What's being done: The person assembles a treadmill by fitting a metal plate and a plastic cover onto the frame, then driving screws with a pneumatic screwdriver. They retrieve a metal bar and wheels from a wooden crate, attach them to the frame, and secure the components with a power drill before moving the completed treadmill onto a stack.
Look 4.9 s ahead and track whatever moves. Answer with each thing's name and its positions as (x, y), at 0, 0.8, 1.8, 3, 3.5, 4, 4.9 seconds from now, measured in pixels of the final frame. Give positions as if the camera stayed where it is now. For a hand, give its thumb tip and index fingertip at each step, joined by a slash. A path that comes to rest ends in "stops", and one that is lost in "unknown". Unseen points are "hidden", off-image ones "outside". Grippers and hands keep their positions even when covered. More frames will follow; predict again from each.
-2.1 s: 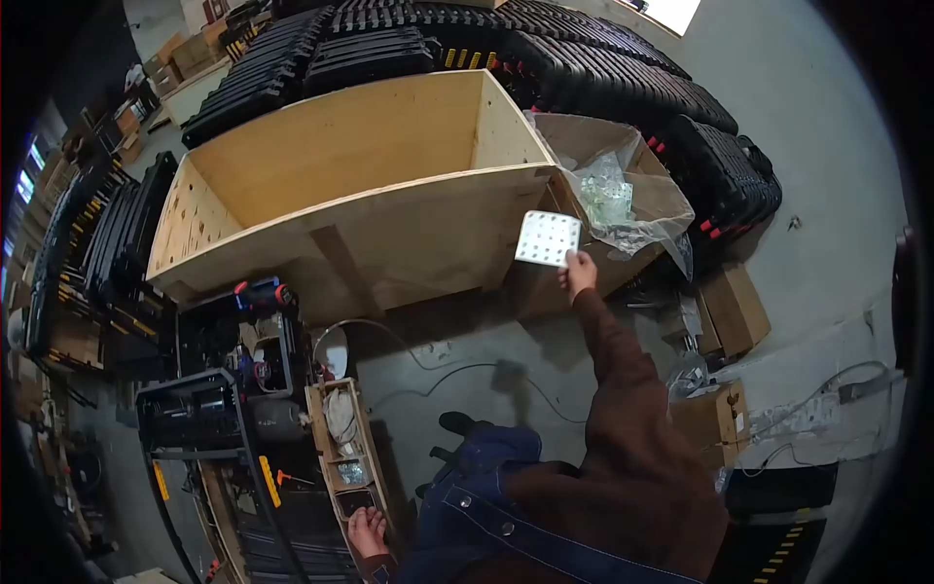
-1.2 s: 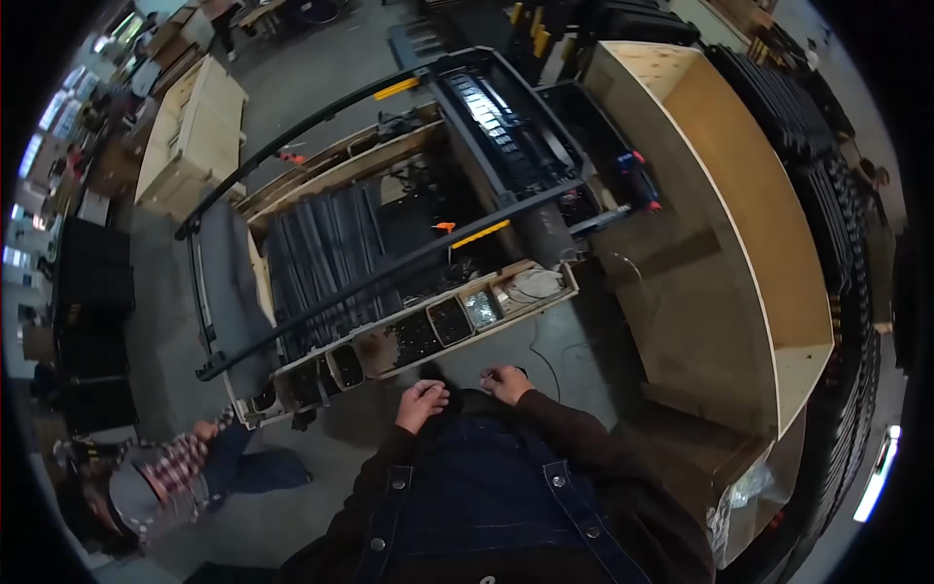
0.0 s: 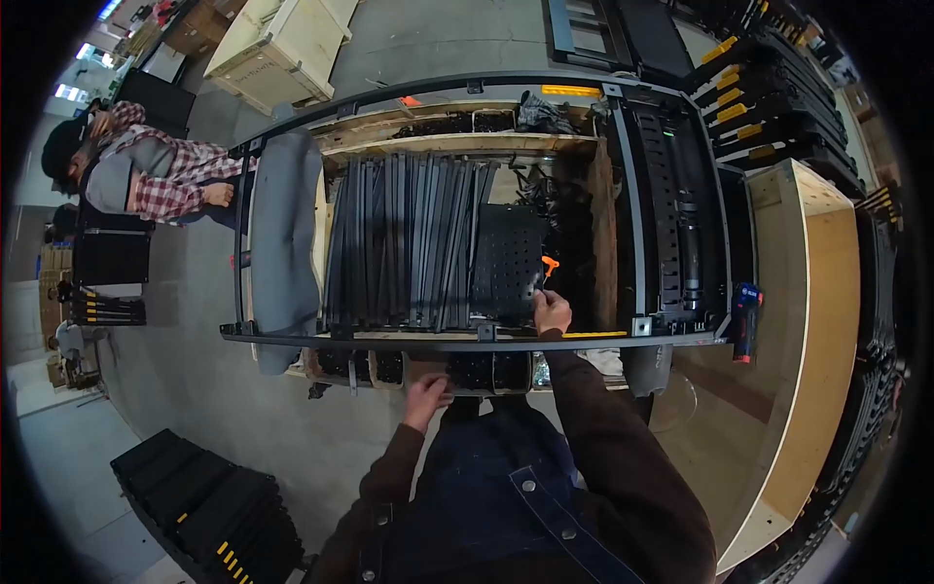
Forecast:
small black perforated sheet of pads: (508, 299) (484, 388) (407, 456) (282, 422) (286, 423) (292, 421) (302, 383)
small black square pad: hidden hidden (429, 395) (259, 328) (246, 318) (247, 316) (249, 327)
left hand: (442, 378)/(447, 377) (476, 398)/(481, 382) (388, 448)/(408, 412) (268, 410)/(280, 395) (275, 417)/(287, 410) (284, 412)/(291, 409) (296, 372)/(300, 368)
right hand: (536, 291)/(545, 292) (512, 383)/(523, 351) (441, 408)/(439, 396) (254, 328)/(264, 328) (244, 318)/(251, 320) (248, 322)/(254, 321) (284, 349)/(282, 338)

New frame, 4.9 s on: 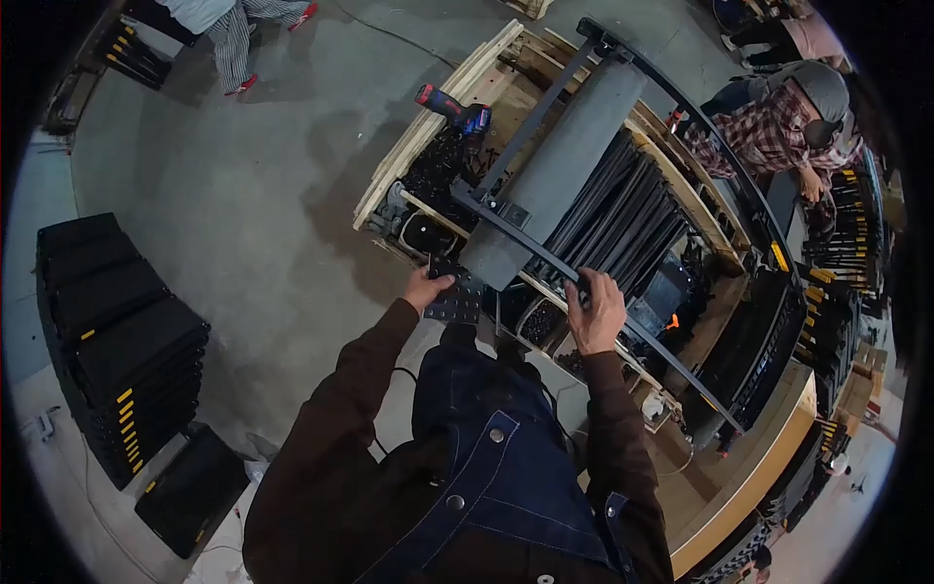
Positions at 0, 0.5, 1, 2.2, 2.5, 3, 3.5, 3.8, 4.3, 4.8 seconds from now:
small black perforated sheet of pads: (455, 295) (430, 245) (433, 237) (433, 237) (433, 237) hidden hidden hidden hidden hidden
flat silver wrench: (498, 310) (498, 310) (498, 310) (487, 310) (526, 299) (506, 318) stops
left hand: (453, 277)/(450, 272) (427, 230)/(422, 223) (467, 288)/(466, 278) (496, 309)/(496, 282) (542, 334)/(545, 320) (622, 236)/(598, 229) (609, 239)/(589, 236) stops
right hand: (571, 283)/(582, 272) (563, 278)/(578, 271) (564, 277)/(579, 268) (582, 304)/(600, 283) (595, 368)/(599, 359) (616, 320)/(613, 318) (643, 301)/(650, 289) (641, 298)/(645, 291) (641, 315)/(647, 301) (640, 309)/(642, 301)

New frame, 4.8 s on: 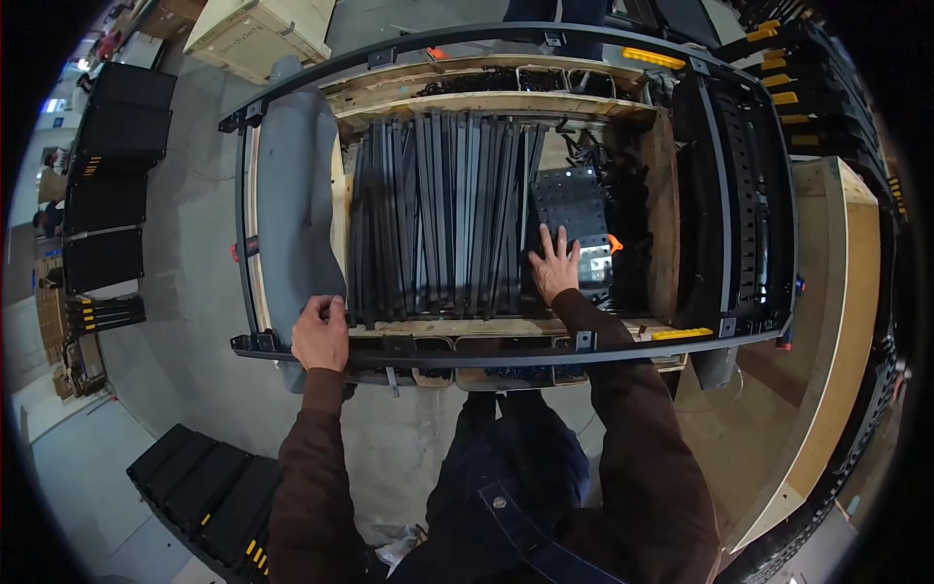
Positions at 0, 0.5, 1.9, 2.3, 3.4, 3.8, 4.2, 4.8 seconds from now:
long black metal bar: (524, 226) (525, 223) (513, 220) (513, 214) (528, 343) (554, 320) (568, 332) (576, 332)
right hand: (537, 267)/(535, 257) (508, 271)/(519, 258) (477, 283)/(506, 280) (475, 279)/(494, 277) (534, 410)/(529, 410) (566, 393)/(557, 399) (576, 388)/(565, 396) (581, 382)/(573, 391)

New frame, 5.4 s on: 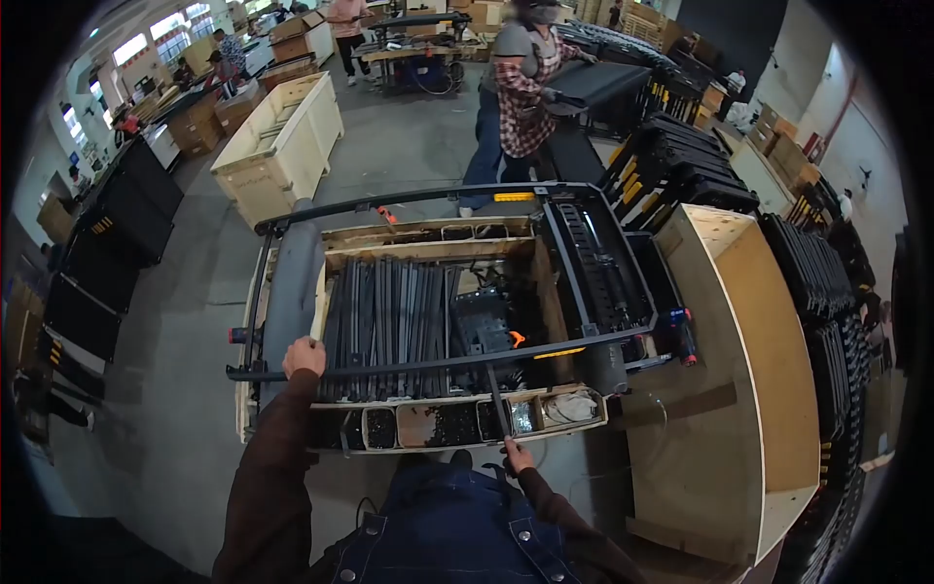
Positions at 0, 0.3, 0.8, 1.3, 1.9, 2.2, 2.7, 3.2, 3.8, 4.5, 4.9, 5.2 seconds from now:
long black metal bar: (496, 397) (498, 393) (513, 445) (515, 368) (465, 267) (465, 276) (467, 295) (470, 310) hidden hidden hidden hidden
black UREVO treadmill deck with belt: (598, 88) (598, 88) (598, 88) (598, 88) (415, 246) (415, 251) (415, 238) (413, 229) (423, 268) (422, 281) (430, 282) (436, 284)
left hand: (318, 343)/(314, 344) (318, 343)/(314, 345) (321, 342)/(314, 346) (384, 340)/(370, 311) (410, 336)/(411, 331) (416, 343)/(412, 340) (312, 254)/(335, 259) (301, 261)/(313, 265) (326, 342)/(336, 346) (297, 365)/(318, 377) (270, 361)/(287, 359) (271, 359)/(288, 359)
right hand: (507, 434)/(501, 451) (508, 436)/(502, 452) (544, 488)/(544, 503) (572, 487)/(554, 484) (473, 305)/(480, 282) (470, 301)/(474, 281) (470, 304)/(465, 312) (568, 277)/(562, 279) (594, 301)/(594, 312) (594, 324)/(604, 327) (597, 322)/(602, 323) (601, 321)/(604, 323)

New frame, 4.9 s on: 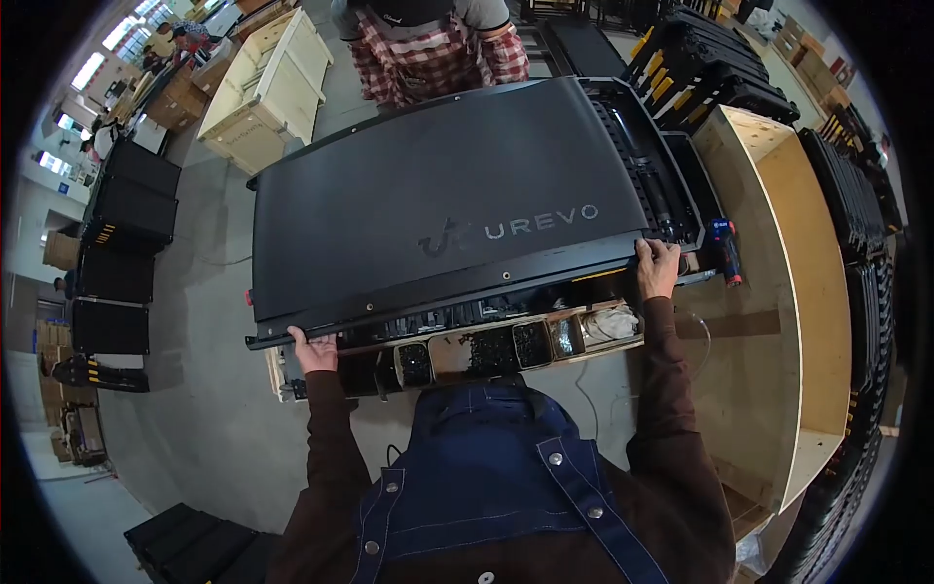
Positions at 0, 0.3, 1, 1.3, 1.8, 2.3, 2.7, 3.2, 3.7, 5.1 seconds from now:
black UREVO treadmill deck with belt: (445, 204) (452, 203) (450, 217) (441, 218) (445, 217) (426, 217) stops
orange pneumatic screwdriver: hidden hidden hidden (663, 313) (672, 322) (666, 399) (560, 380) (510, 376) (471, 373) (582, 257)
left hand: (286, 324)/(304, 317) (287, 323)/(305, 316) (284, 325)/(301, 320) (280, 328)/(297, 327) (277, 326)/(296, 325) (529, 401)/(516, 372) (539, 428)/(527, 384) (355, 376)/(354, 372) (378, 376)/(378, 371) (507, 278)/(518, 286)
right hand: (640, 241)/(645, 241) (644, 239)/(647, 240) (629, 356)/(628, 355) (658, 314)/(664, 304) (659, 317)/(660, 310) (676, 399)/(680, 392) (552, 397)/(557, 361) (507, 362)/(511, 339) (454, 367)/(472, 340) (560, 247)/(578, 218)

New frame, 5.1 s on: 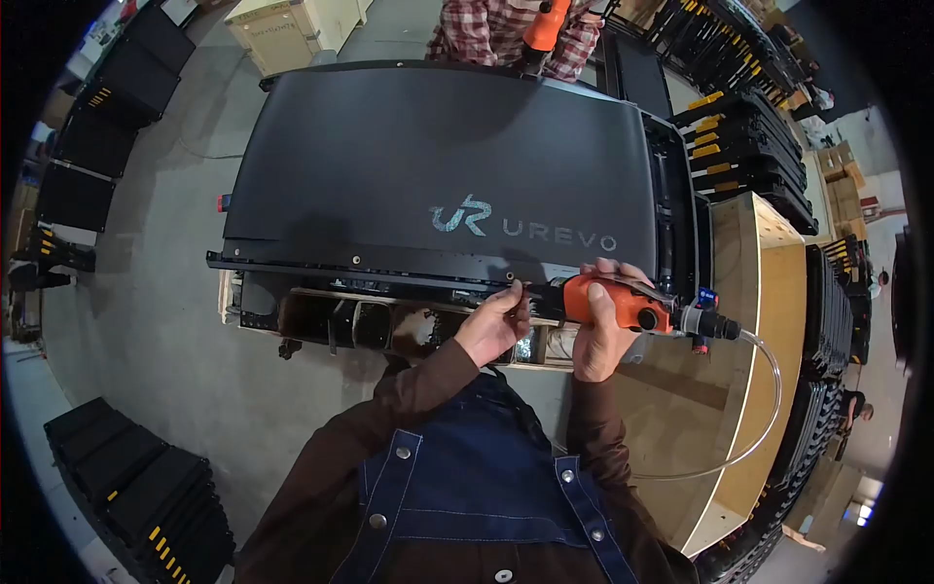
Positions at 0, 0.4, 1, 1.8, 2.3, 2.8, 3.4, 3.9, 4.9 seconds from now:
orange pneumatic screwdriver: (616, 305) (557, 282) (562, 271) (542, 277) (542, 277) (542, 277) (542, 277) (542, 277) (560, 273)
flat silver wrench: (331, 336) (331, 336) (331, 336) (337, 341) (327, 392) (334, 387) (397, 388) (467, 400) (475, 349)
left hand: (514, 281)/(522, 293) (497, 286)/(505, 304) (462, 276)/(467, 288) (331, 322)/(322, 312) (326, 363)/(334, 361) (330, 342)/(341, 343) (384, 367)/(380, 348) (453, 353)/(453, 337) (484, 295)/(487, 303)
right hand: (599, 288)/(624, 265) (518, 289)/(529, 251) (516, 282)/(532, 239) (368, 333)/(367, 326) (365, 334)/(368, 330) (353, 312)/(347, 314) (395, 356)/(397, 345) (466, 336)/(471, 333) (523, 295)/(550, 222)

